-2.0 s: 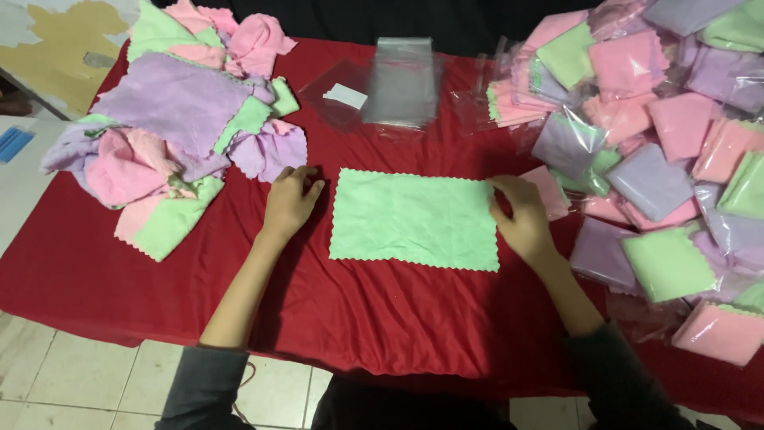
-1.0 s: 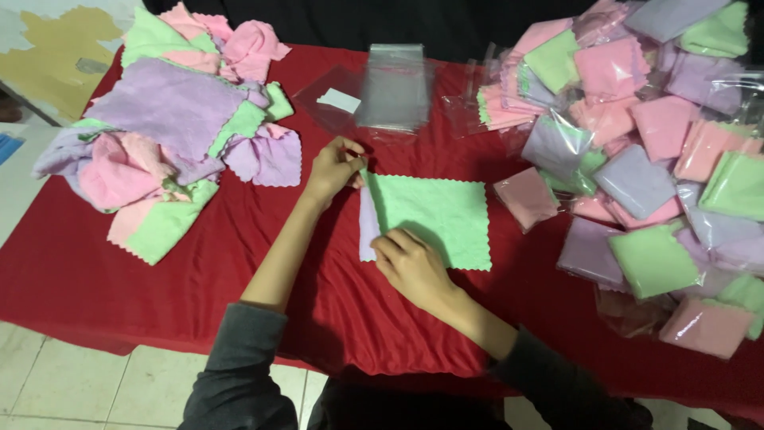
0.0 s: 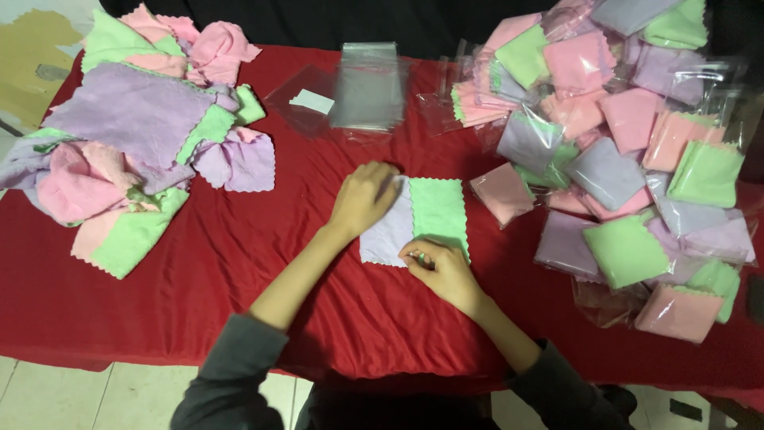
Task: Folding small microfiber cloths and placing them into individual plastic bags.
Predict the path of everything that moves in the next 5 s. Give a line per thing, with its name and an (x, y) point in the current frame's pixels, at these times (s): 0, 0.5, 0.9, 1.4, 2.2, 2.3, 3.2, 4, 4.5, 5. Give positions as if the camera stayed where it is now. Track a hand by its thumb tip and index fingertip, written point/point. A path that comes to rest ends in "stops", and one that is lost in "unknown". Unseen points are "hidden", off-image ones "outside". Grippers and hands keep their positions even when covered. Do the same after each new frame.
green and lavender cloth: (414, 220) (411, 221) (410, 220) (384, 221) (382, 223) (382, 221) (384, 194) stops
left hand: (398, 185)/(398, 173) (384, 232)/(372, 191) (462, 302)/(462, 269) (400, 277)/(397, 251) (334, 245)/(365, 216) (336, 242)/(367, 214) (367, 190)/(358, 204) (360, 178)/(346, 187) (359, 133)/(357, 119) (360, 116)/(355, 113)
right hand: (407, 261)/(400, 254) (426, 236)/(423, 229) (452, 203)/(463, 201) (392, 185)/(400, 175) (415, 247)/(400, 228) (409, 253)/(396, 236) (405, 188)/(407, 192) (422, 185)/(422, 179) (441, 186)/(435, 170) (439, 183)/(436, 166)

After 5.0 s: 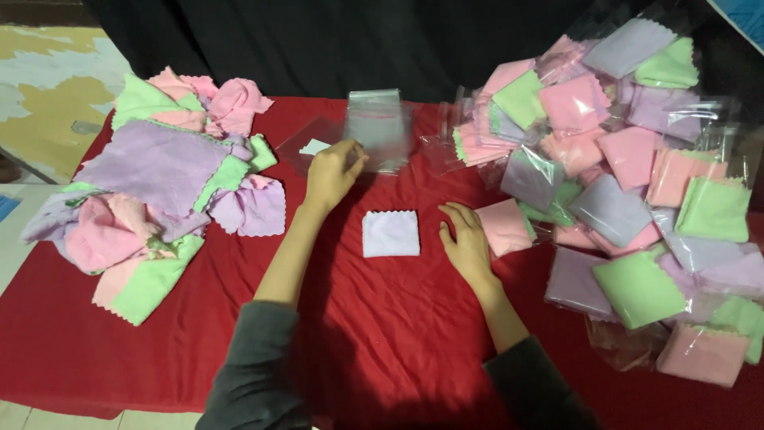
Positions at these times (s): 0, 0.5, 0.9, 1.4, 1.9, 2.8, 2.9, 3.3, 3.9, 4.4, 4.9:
clear plastic bag: (375, 134) (324, 94) (354, 135) (366, 137) (335, 138) (391, 200) (380, 216) (371, 227) (364, 225) (379, 230) (385, 234)
left hand: (365, 162)/(360, 159) (294, 106)/(288, 100) (353, 161)/(354, 141) (362, 132)/(343, 136) (300, 101)/(290, 103) (385, 199)/(385, 207) (381, 219)/(382, 221) (360, 238)/(388, 212) (359, 227)/(367, 214) (380, 237)/(375, 209) (353, 228)/(358, 206)
right hand: (444, 223)/(440, 206) (433, 227)/(436, 201) (430, 229)/(432, 204) (427, 225)/(432, 202) (426, 225)/(430, 201) (429, 226)/(453, 184) (418, 236)/(426, 203) (413, 237)/(411, 233) (409, 241)/(406, 236) (408, 238)/(394, 225) (412, 238)/(392, 221)

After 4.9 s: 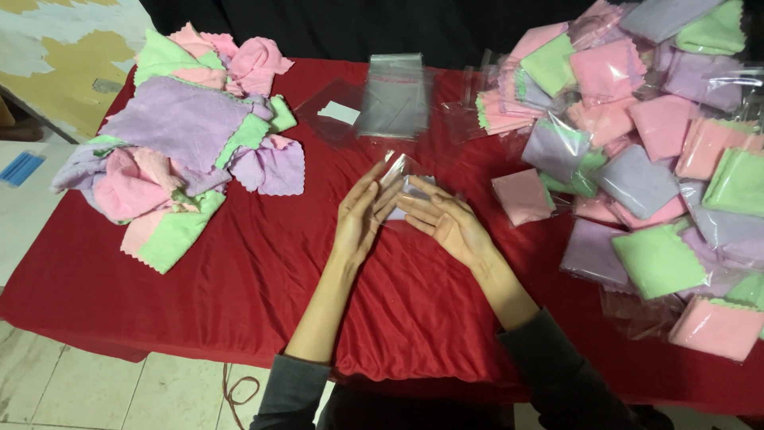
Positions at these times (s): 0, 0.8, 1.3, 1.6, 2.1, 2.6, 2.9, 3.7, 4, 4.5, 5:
green and lavender cloth: (411, 196) (411, 196) (411, 196) (410, 200) (434, 203) (420, 215) (424, 210) (422, 210) (417, 222) (423, 215) (430, 203)
clear plastic bag: (403, 191) (382, 204) (359, 187) (363, 191) (351, 187) (351, 180) (350, 171) (353, 174) (353, 174) (358, 184) (377, 186)
left hand: (373, 183)/(378, 163) (385, 196)/(378, 160) (353, 186)/(345, 164) (356, 182)/(341, 158) (335, 176)/(312, 156) (352, 178)/(329, 154) (356, 183)/(368, 161) (372, 190)/(378, 160) (361, 185)/(370, 156) (365, 193)/(369, 156) (379, 202)/(393, 169)
right hand: (431, 195)/(411, 179) (387, 248)/(379, 209) (428, 196)/(443, 171) (426, 203)/(437, 184) (432, 198)/(435, 190) (413, 207)/(419, 197) (417, 201)/(423, 193) (413, 209)/(419, 194) (406, 223)/(409, 206) (414, 214)/(415, 203) (420, 202)/(424, 190)

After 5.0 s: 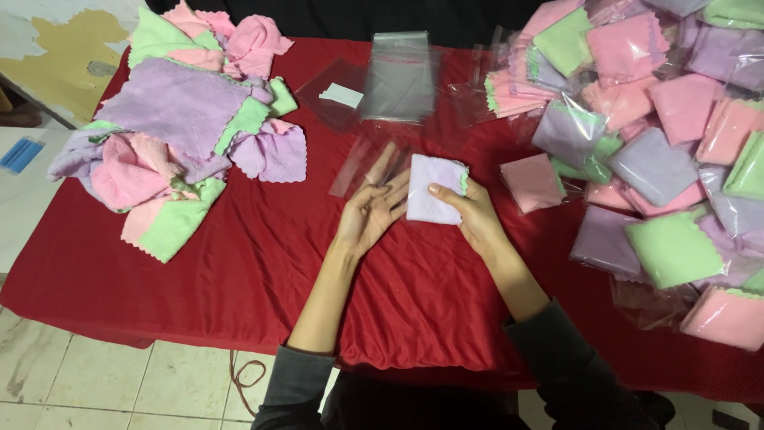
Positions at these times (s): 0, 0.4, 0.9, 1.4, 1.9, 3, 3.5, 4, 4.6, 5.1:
green and lavender cloth: (437, 190) (438, 187) (423, 188) (414, 185) (407, 185) (386, 166) (367, 182) (385, 171) (395, 185) (404, 175)
clear plastic bag: (382, 172) (389, 175) (388, 175) (384, 174) (381, 170) (387, 168) (367, 183) (389, 178) (411, 184) (410, 160)
left hand: (384, 188)/(399, 153) (392, 197)/(395, 149) (399, 190)/(384, 148) (402, 190)/(377, 146) (404, 188)/(379, 145) (343, 169)/(388, 160) (316, 158)/(360, 140) (356, 165)/(379, 146) (381, 187)/(373, 173) (400, 192)/(387, 171)
right hand: (426, 188)/(431, 175) (418, 202)/(451, 164) (428, 183)/(429, 178) (424, 193)/(428, 182) (418, 199)/(420, 192) (397, 228)/(385, 191) (379, 258)/(365, 209) (403, 218)/(391, 190) (465, 173)/(453, 168) (433, 188)/(429, 173)

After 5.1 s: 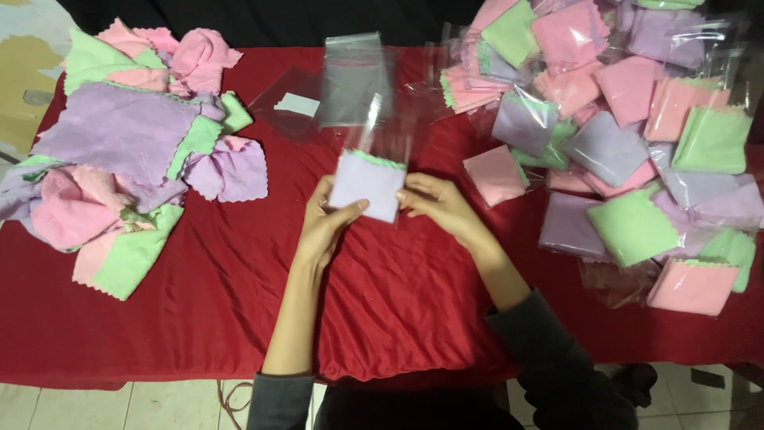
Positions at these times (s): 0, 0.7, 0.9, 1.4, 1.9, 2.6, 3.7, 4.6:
green and lavender cloth: (368, 185) outside (677, 15) stops
clear plastic bag: (371, 170) outside (683, 6) (678, 14) stops
purple and pink cloth: (117, 128) (117, 128) (117, 128) (117, 128) (115, 126) (273, 168) (389, 199) (376, 215)
left hand: (365, 203)/(350, 182) (352, 200)/(353, 189) (352, 201)/(355, 190) (332, 196)/(336, 184) (172, 166)/(160, 164) (363, 174)/(366, 171) (322, 176)/(306, 177) (314, 192)/(306, 190)
right hand: (398, 196)/(394, 180) outside (707, 19)/(733, 17) (511, 171)/(515, 146) (396, 250)/(387, 235) (417, 215)/(403, 209) (412, 249)/(408, 232) (413, 252)/(410, 248)

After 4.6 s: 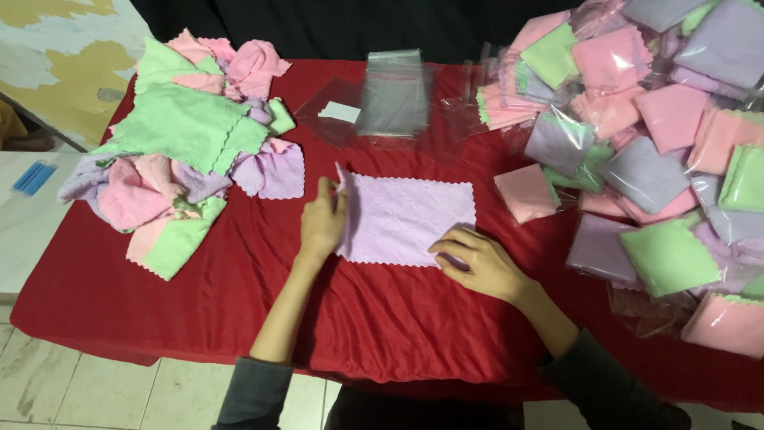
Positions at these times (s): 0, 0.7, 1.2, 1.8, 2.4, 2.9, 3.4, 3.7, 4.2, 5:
purple and pink cloth: (403, 220) (429, 221) (430, 221) (422, 222) (417, 223) (394, 224) (388, 224) (388, 224) (389, 223) (398, 198)
left hand: (346, 194)/(339, 192) (413, 203)/(404, 192) (407, 212)/(398, 187) (462, 301)/(465, 261) (462, 281)/(470, 260) (405, 241)/(397, 220) (375, 250)/(373, 240) (366, 252)/(370, 234) (358, 246)/(380, 221) (383, 195)/(373, 197)
right hand: (437, 259)/(434, 255) (440, 258)/(438, 252) (476, 219)/(472, 209) (469, 206)/(474, 195) (463, 195)/(470, 181) (437, 174)/(432, 167) (401, 197)/(387, 176) (418, 215)/(391, 200) (420, 251)/(409, 235) (424, 199)/(429, 202)

